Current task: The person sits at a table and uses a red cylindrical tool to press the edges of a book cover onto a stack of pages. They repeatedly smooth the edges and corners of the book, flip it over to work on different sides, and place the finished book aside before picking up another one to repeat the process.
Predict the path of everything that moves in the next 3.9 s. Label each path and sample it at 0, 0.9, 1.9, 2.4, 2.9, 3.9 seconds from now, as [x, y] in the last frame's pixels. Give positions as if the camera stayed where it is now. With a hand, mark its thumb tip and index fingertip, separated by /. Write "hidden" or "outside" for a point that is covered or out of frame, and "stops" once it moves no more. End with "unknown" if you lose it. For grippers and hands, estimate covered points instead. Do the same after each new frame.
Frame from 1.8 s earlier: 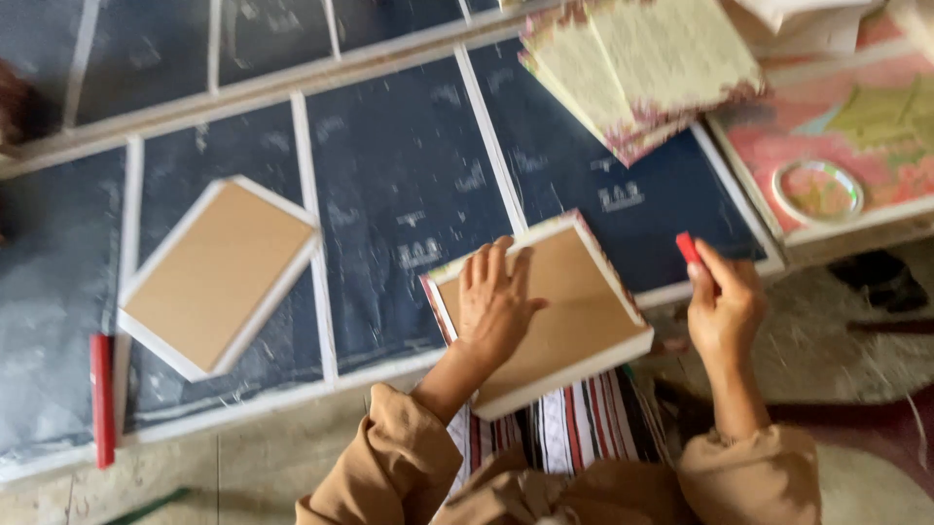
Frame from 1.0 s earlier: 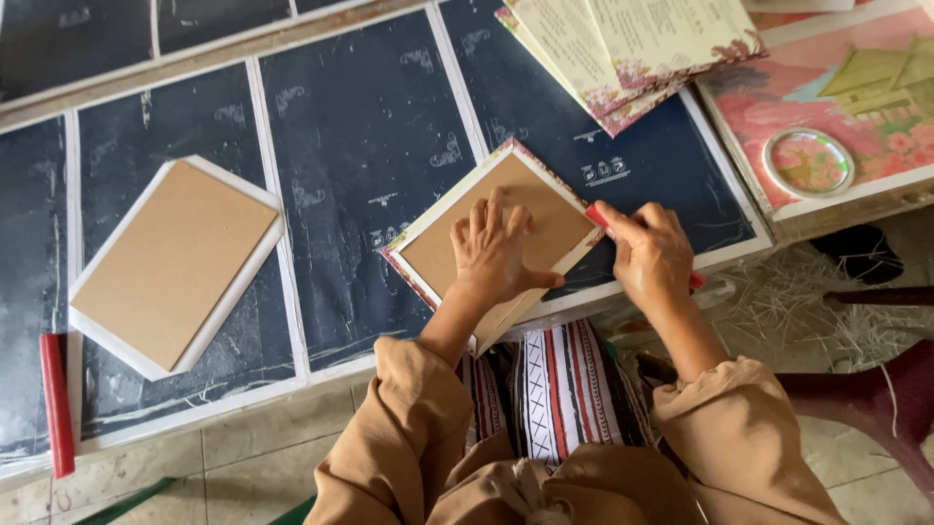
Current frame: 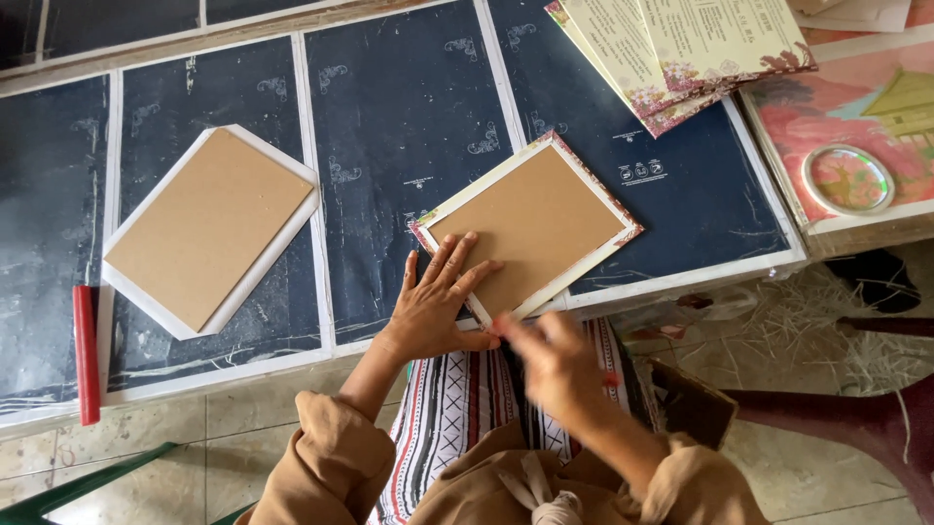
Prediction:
red cylindrical tool: [555, 351] [753, 248] [774, 256] [824, 307] [723, 271] [635, 239]
floral card with brown board backing: [525, 230] [531, 240] [631, 225] [680, 33] stops
floral card with brown board backing: [210, 230] [210, 230] [210, 230] [320, 238] [464, 249] [489, 203]
left hand: [498, 341]/[496, 259] [483, 309]/[505, 312] [358, 315]/[321, 278] [426, 348]/[365, 280] [465, 356]/[472, 280] [561, 266]/[522, 229]
right hand: [547, 330]/[516, 307] [740, 238]/[745, 211] [740, 219]/[741, 219] [832, 235]/[784, 159] unknown

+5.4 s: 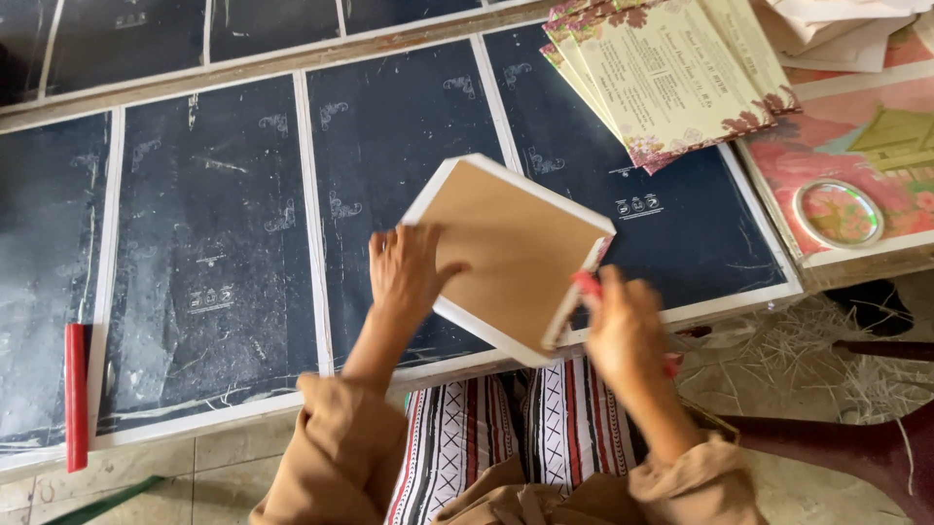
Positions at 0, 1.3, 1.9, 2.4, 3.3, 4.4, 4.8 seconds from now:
red cylindrical tool: [626, 324] [651, 250] [611, 318] [635, 314] [813, 267] [734, 267] [734, 267]
floral card with brown board backing: [504, 258] [510, 233] [510, 228] [509, 231] [617, 347] [473, 304] [482, 318]
left hand: [466, 277]/[444, 234] [578, 279]/[541, 234] [553, 320]/[538, 243] [489, 225]/[457, 167] [528, 364]/[526, 336] [577, 247]/[588, 227] [519, 293]/[461, 239]
right hand: [585, 307]/[589, 284] [614, 236]/[605, 213] [579, 303]/[565, 281] [586, 292]/[589, 274] [787, 253]/[796, 224] [698, 248]/[693, 221] [706, 251]/[704, 216]

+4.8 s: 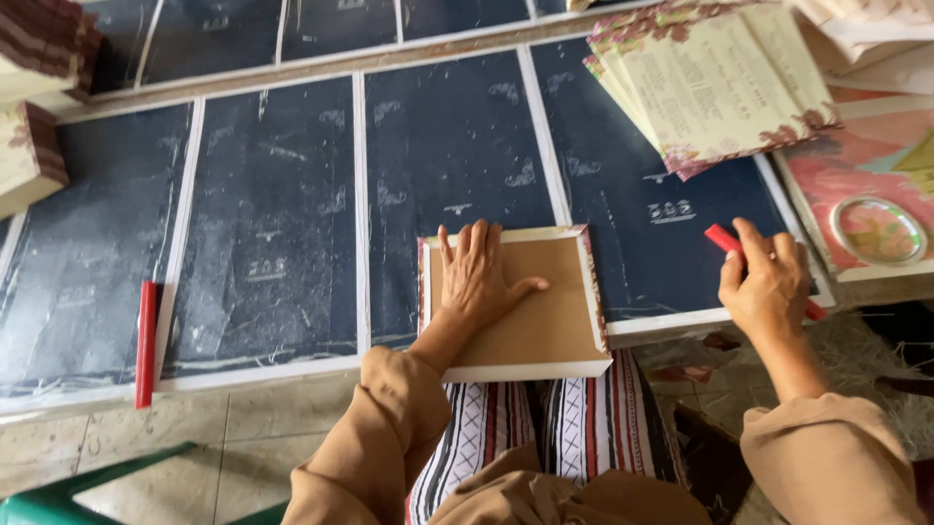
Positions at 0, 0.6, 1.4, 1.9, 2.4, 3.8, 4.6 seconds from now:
red cylindrical tool: [765, 273] [583, 257] [663, 228] [663, 228] [663, 228] [455, 287] [725, 257]
left hand: [548, 282]/[497, 230] [536, 269]/[499, 236] [518, 287]/[486, 236] [531, 297]/[489, 229] [530, 295]/[494, 238] [438, 284]/[436, 287] [519, 283]/[502, 211]
right hand: [737, 256]/[736, 221] [563, 241]/[552, 223] [566, 229]/[565, 230] [546, 226]/[537, 230] [600, 242]/[591, 220] [454, 289]/[448, 254] [716, 257]/[709, 238]

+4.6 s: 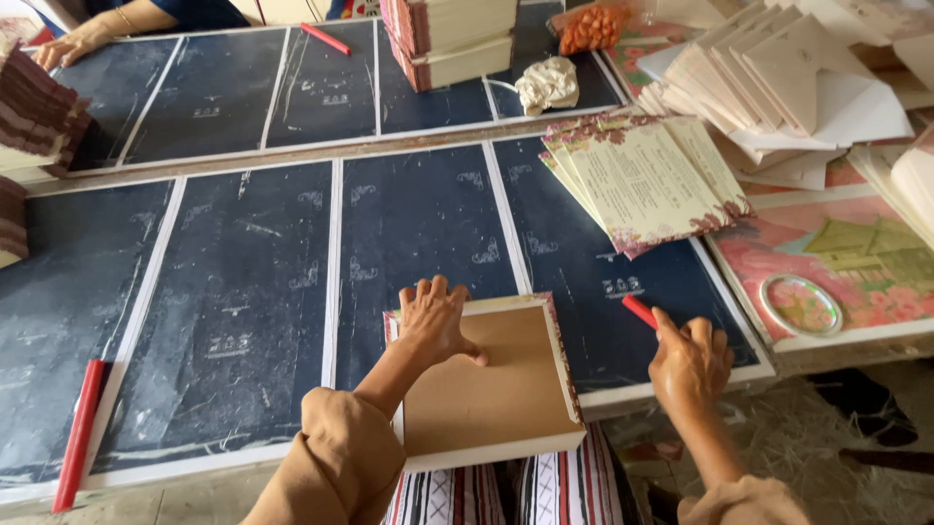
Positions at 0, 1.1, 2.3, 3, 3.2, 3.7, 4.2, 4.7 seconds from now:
red cylindrical tool: [671, 332] [677, 355] [574, 438] [511, 470] [620, 394] [652, 315] [644, 311] [644, 311]
floral card with brown board backing: [483, 378] [500, 357] [496, 351] [497, 348] [497, 354] [497, 353] [535, 346] [645, 184]
left hand: [483, 361]/[465, 292] [581, 415]/[541, 351] [504, 440]/[487, 380] [480, 473]/[476, 376] [481, 474]/[474, 377] [437, 351]/[417, 312] [456, 370]/[463, 365] [422, 354]/[406, 325]
right hand: [665, 332]/[657, 314] [654, 336]/[658, 328] [566, 439]/[541, 395] [514, 458]/[489, 424] [605, 394]/[590, 359] [649, 299]/[665, 286] [621, 330]/[600, 319] [719, 233]/[710, 242]

